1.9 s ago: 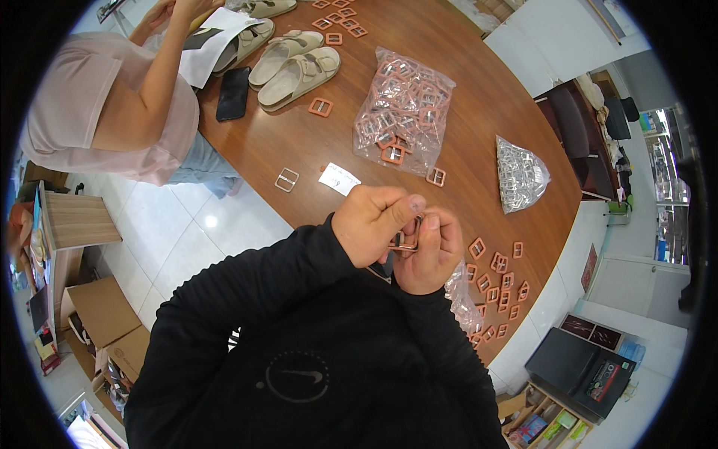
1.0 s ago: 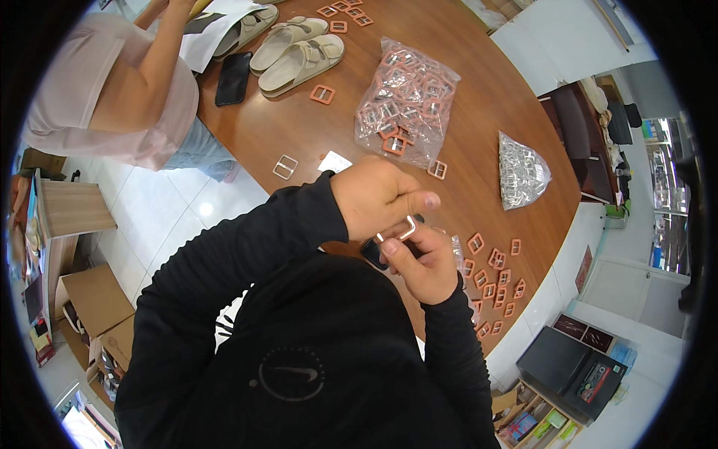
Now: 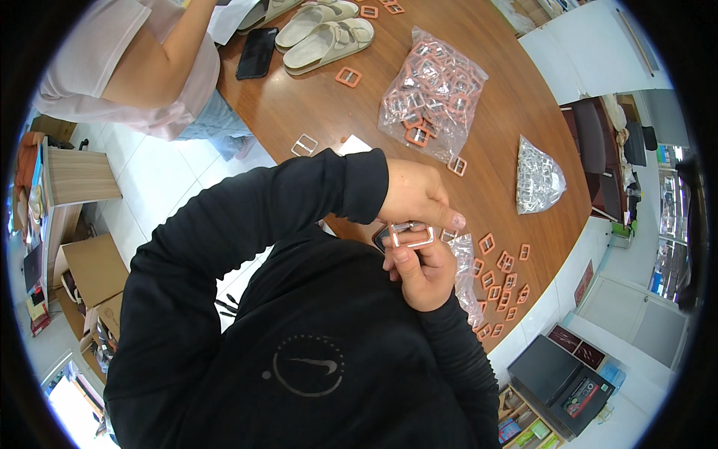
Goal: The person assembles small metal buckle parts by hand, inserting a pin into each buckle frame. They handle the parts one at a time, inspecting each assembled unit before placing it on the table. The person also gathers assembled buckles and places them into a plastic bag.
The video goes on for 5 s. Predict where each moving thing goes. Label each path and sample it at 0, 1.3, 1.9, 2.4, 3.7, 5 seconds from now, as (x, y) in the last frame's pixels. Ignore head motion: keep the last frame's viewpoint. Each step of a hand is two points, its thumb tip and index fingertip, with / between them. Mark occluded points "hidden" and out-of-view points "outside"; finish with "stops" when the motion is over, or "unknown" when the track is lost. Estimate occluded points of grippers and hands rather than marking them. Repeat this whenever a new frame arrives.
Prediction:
orange buckle frame: (412, 235) (426, 217) (423, 227) (428, 233) (402, 198) (371, 189)
silver metal buckle: (412, 235) (426, 219) (423, 229) (427, 235) (402, 198) (371, 189)
left hand: (459, 228)/(414, 231) (433, 220)/(429, 222) (428, 202)/(420, 224) (436, 218)/(416, 225) (398, 163)/(396, 173) (136, 68)/(125, 60)
right hand: (400, 250)/(388, 245) (457, 219)/(437, 216) (448, 215)/(428, 209) (447, 221)/(428, 220) (427, 199)/(411, 197) (394, 188)/(386, 187)

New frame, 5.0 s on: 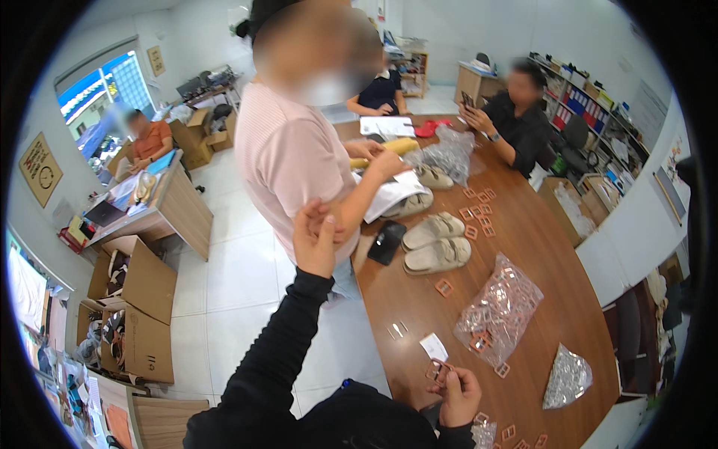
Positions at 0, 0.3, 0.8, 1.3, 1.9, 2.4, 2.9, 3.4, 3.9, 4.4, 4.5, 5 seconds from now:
orange buckle frame: (438, 372) (449, 344) (447, 350) (450, 352) (451, 351) (444, 347) (448, 348) (444, 361) (444, 366) (444, 372) (444, 372) (483, 371)
silver metal buckle: (438, 372) (449, 344) (447, 350) (450, 352) (449, 350) (444, 347) (447, 348) (442, 356) (442, 362) (442, 372) (442, 372) (437, 350)
left hand: (330, 219)/(321, 202) (405, 281)/(410, 283) (448, 324)/(448, 345) (451, 329)/(453, 349) (452, 319)/(452, 343) (443, 311)/(445, 345) (451, 337)/(456, 333) (446, 369)/(456, 349) (447, 371)/(456, 358) (435, 373)/(461, 356) (436, 372)/(463, 354) (431, 346)/(449, 334)
right hand: (453, 374)/(448, 372) (462, 347)/(455, 351) (464, 341)/(452, 348) (471, 341)/(454, 348) (469, 339)/(452, 344) (462, 339)/(447, 348) (455, 349)/(447, 354) (454, 360)/(446, 366) (456, 366)/(445, 371) (446, 374)/(444, 377) (446, 374)/(444, 377) (504, 366)/(489, 371)

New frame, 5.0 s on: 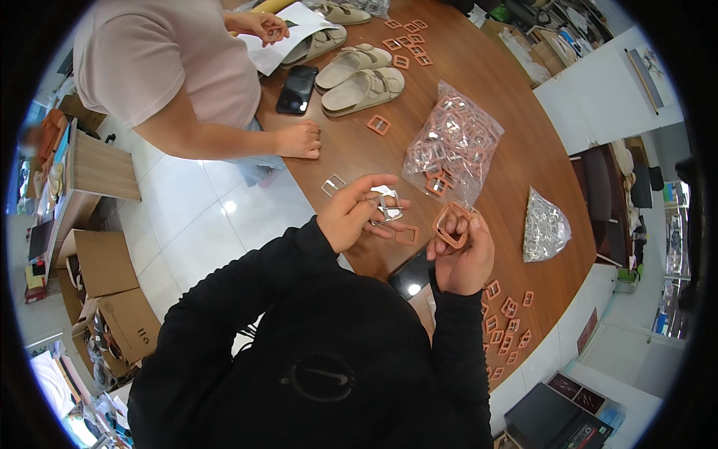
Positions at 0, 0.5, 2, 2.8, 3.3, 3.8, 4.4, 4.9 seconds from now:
orange buckle frame: (452, 226) (422, 217) (404, 255) (394, 268) (398, 260) (396, 257) (389, 260) (393, 311)
silver metal buckle: (385, 204) (370, 188) (389, 228) (390, 229) (389, 225) (388, 209) (391, 236) (382, 278)
left hand: (375, 201)/(396, 181) (363, 185)/(378, 165) (390, 216)/(396, 221) (386, 228)/(396, 238) (391, 220)/(399, 224) (388, 202)/(390, 201) (388, 234)/(391, 232) (390, 274)/(395, 265)
right hand: (478, 219)/(459, 225) (446, 212)/(427, 215) (404, 227)/(394, 232) (394, 232)/(389, 238) (401, 223)/(392, 231) (404, 223)/(398, 226) (397, 227)/(393, 237) (405, 274)/(386, 286)

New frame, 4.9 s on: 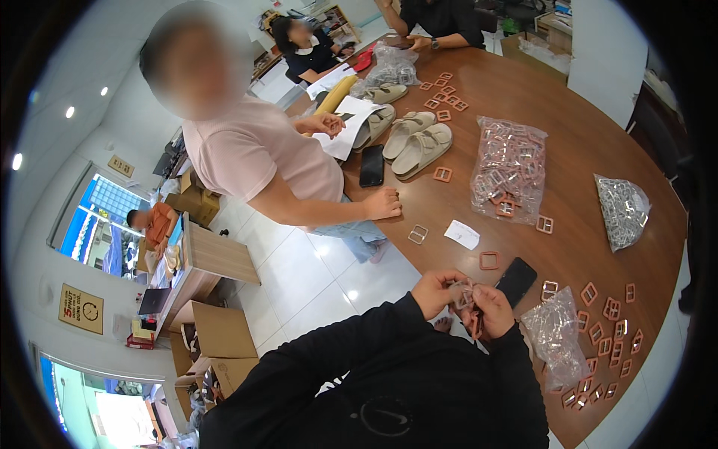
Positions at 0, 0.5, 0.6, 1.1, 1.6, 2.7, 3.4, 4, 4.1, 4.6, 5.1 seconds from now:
orange buckle frame: (477, 326) hidden hidden hidden (466, 286) hidden hidden (432, 228) (429, 229) (437, 236) (440, 241)
silver metal buckle: (462, 296) (471, 287) (469, 283) (454, 268) (471, 257) (435, 231) (411, 202) (419, 195) (418, 194) (410, 213) (424, 213)
left hand: (467, 290)/(474, 283) (467, 277)/(461, 279) (464, 281)/(460, 286) (450, 263)/(453, 268) (455, 256)/(463, 252) (432, 227)/(435, 225) (406, 199)/(411, 196) (402, 205)/(412, 202) (402, 205)/(411, 202) (397, 212)/(408, 212) (415, 216)/(421, 217)
right hand: (481, 287)/(468, 303) (468, 288)/(473, 280) (469, 282)/(473, 273) (459, 271)/(461, 256) (470, 259)/(474, 249) (436, 248)/(434, 216) (410, 216)/(408, 188) (423, 201)/(421, 187) (421, 201)/(419, 185) (414, 203)/(403, 207) (431, 208)/(425, 209)

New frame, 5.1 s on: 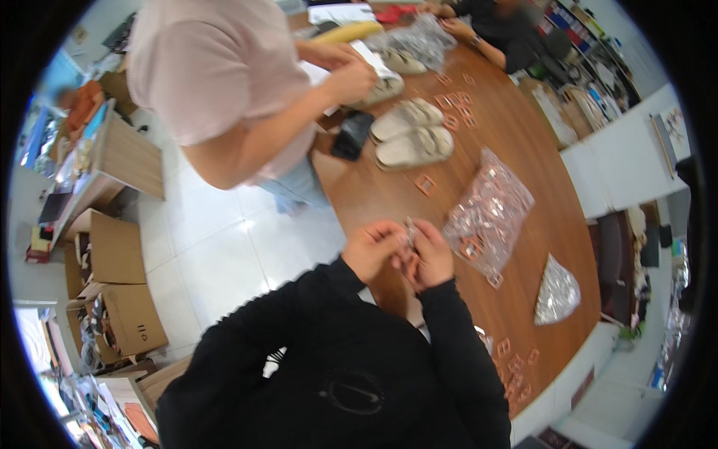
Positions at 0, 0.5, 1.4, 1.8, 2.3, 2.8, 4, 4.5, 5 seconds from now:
orange buckle frame: (411, 268) (423, 279) (441, 293) (453, 270) (446, 261) (457, 269) (484, 245) (506, 246) (506, 246)
silver metal buckle: (408, 235) (414, 248) (442, 267) (409, 251) (415, 276) (416, 278) (420, 276) (438, 279) (452, 295)
left hand: (402, 239)/(407, 241) (408, 246)/(413, 246) (435, 260)/(433, 264) (408, 252)/(403, 258) (417, 264)/(423, 258) (443, 262)/(436, 272) (421, 264)/(425, 260) (442, 268)/(441, 263) (456, 282)/(451, 285)
right hand: (417, 231)/(406, 226) (426, 239)/(421, 236) (462, 268)/(449, 266) (460, 268)/(460, 257) (454, 260)/(455, 247) (460, 267)/(453, 262) (483, 250)/(492, 242) (450, 278)/(444, 280) (469, 283)/(459, 286)

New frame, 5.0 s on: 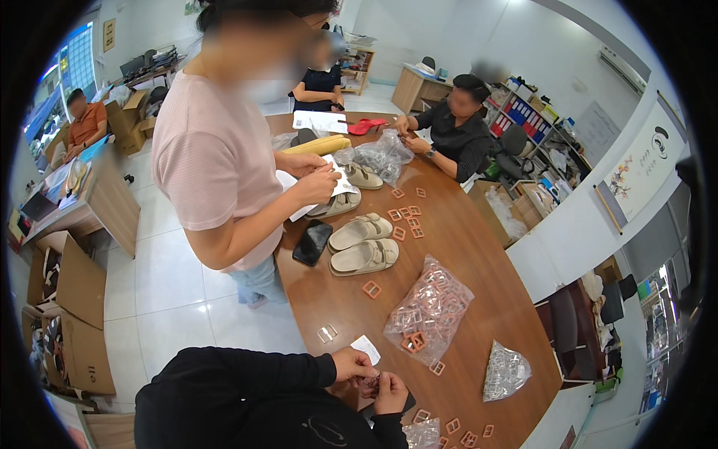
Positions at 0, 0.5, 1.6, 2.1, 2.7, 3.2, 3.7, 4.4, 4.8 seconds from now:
silver metal buckle: (369, 384) (394, 372) hidden outside (258, 415) (264, 322) (274, 328) (291, 351) (307, 367)
left hand: (373, 373)/(369, 375) (386, 370)/(383, 374) (442, 384)/(440, 379) outside (250, 420)/(252, 422) (256, 319)/(258, 319) (268, 346)/(273, 314) (290, 364)/(289, 342) (305, 377)/(310, 356)
right hand: (385, 373)/(377, 376) (406, 369)/(397, 367) (441, 382)/(442, 375) outside (274, 434)/(277, 426) (310, 359)/(317, 352) (322, 348)/(325, 348) (300, 369)/(300, 369) (317, 377)/(313, 375)

